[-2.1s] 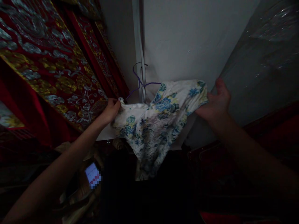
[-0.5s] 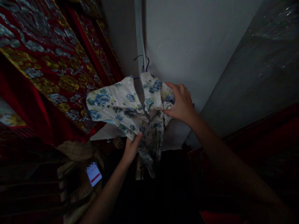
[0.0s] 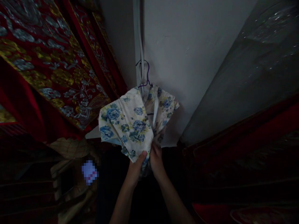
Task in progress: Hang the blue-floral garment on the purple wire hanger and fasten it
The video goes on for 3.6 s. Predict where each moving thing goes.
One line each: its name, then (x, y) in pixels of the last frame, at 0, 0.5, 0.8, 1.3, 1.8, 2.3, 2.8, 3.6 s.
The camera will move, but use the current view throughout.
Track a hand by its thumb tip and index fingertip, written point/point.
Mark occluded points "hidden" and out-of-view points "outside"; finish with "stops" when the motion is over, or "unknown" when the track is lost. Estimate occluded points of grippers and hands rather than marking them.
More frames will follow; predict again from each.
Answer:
white garment with blue flowers: (139, 124) (139, 125) (139, 128) (147, 125) (143, 124) (149, 124) (138, 126) (157, 154)
left hand: (144, 150)/(141, 143) (140, 153)/(137, 144) (131, 149)/(117, 143) (151, 154)/(153, 155) (150, 149)/(152, 146) (152, 107)/(153, 106) (99, 123)/(99, 125) (173, 168)/(175, 171)
right hand: (149, 144)/(147, 144) (150, 141)/(150, 148) (149, 145)/(151, 154) (154, 134)/(153, 141) (157, 95)/(156, 105) (154, 107)/(152, 116) (145, 134)/(147, 143) (170, 137)/(155, 150)

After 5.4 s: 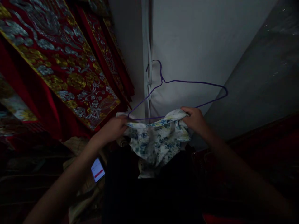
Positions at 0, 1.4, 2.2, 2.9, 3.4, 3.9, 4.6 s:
white garment with blue flowers: (156, 138) (156, 127) (176, 117) (151, 184) (150, 158) (129, 173) (153, 118)
purple wire hanger: hidden (154, 89) (174, 74) (105, 160) (133, 124) (143, 142) (147, 77)
right hand: (183, 117)/(184, 119) (214, 96)/(198, 98) (244, 83)/(229, 81) (172, 194)/(153, 178) (184, 201)/(164, 169) (170, 141)/(167, 131) (202, 74)/(198, 71)

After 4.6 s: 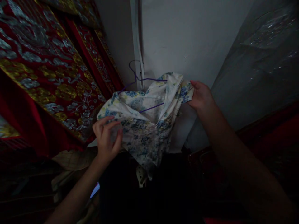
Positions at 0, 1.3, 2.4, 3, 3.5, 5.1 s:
white garment with blue flowers: (147, 124) (143, 131) (144, 130) (150, 132) (147, 131) (140, 140)
purple wire hanger: (139, 86) (141, 103) stops
left hand: (120, 130)/(119, 124) (150, 150)/(152, 151) (140, 154)/(139, 151) (152, 151)/(153, 147) (152, 153)/(152, 156) (98, 114)/(102, 114)
right hand: (189, 82)/(186, 79) (183, 117)/(185, 117) (148, 128)/(148, 135) (153, 144)/(155, 153) (149, 118)/(152, 126) (147, 148)/(150, 153)

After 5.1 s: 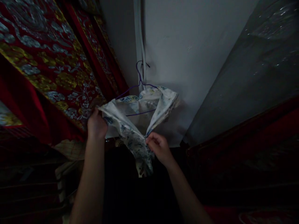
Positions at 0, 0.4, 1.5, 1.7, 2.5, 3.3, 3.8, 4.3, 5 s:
white garment with blue flowers: (140, 131) (147, 132) (154, 149) (150, 171) (143, 139) (152, 126) (158, 124) (154, 122) (113, 172)
left hand: (99, 105)/(103, 105) (125, 133)/(125, 132) (154, 141)/(155, 142) (147, 145)/(155, 148) unknown
right hand: (147, 138)/(150, 143) (155, 141)/(157, 147) (157, 144)/(148, 147) (152, 162)/(149, 159) (154, 112)/(155, 113) (174, 99)/(178, 93) unknown

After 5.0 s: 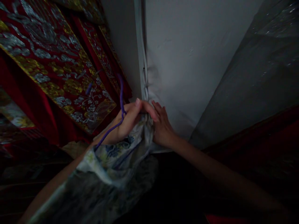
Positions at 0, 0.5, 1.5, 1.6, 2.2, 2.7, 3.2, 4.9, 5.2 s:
white garment with blue flowers: (114, 174) (145, 127) (143, 128) (142, 128) (150, 129) (150, 128) (153, 133) (160, 163) (157, 171)
purple wire hanger: hidden (159, 94) (152, 96) stops
left hand: (138, 97)/(149, 119) (122, 118)/(131, 118) (140, 154)/(139, 145) (140, 155)/(139, 147) (152, 156)/(153, 151) (162, 159)/(162, 161) (151, 114)/(151, 106) (155, 150)/(157, 138) (153, 152)/(157, 160)
right hand: (145, 132)/(147, 108) (176, 111)/(182, 95) (154, 142)/(152, 152) (153, 143)/(152, 151) (153, 153)/(153, 161) (158, 113)/(156, 120) (159, 107)/(155, 115) (173, 138)/(156, 151) (158, 170)/(157, 163)

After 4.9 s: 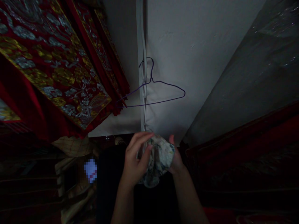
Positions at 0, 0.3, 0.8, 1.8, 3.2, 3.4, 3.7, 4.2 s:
white garment with blue flowers: (156, 159) (153, 167) (139, 138) (147, 135) (162, 121) (164, 120) (138, 177) (127, 144)
purple wire hanger: (152, 90) (152, 90) (152, 90) (156, 91) (152, 80) (168, 71) (128, 128) (106, 112)
left hand: (152, 146)/(155, 134) (149, 148)/(153, 155) (118, 138)/(112, 147) (126, 108)/(129, 107) (123, 86)/(124, 87) (126, 83)/(130, 85) (132, 123)/(139, 125) (108, 105)/(104, 108)
right hand: (170, 134)/(153, 147) (155, 166)/(154, 159) (153, 108)/(149, 108) (168, 114)/(167, 116) unknown

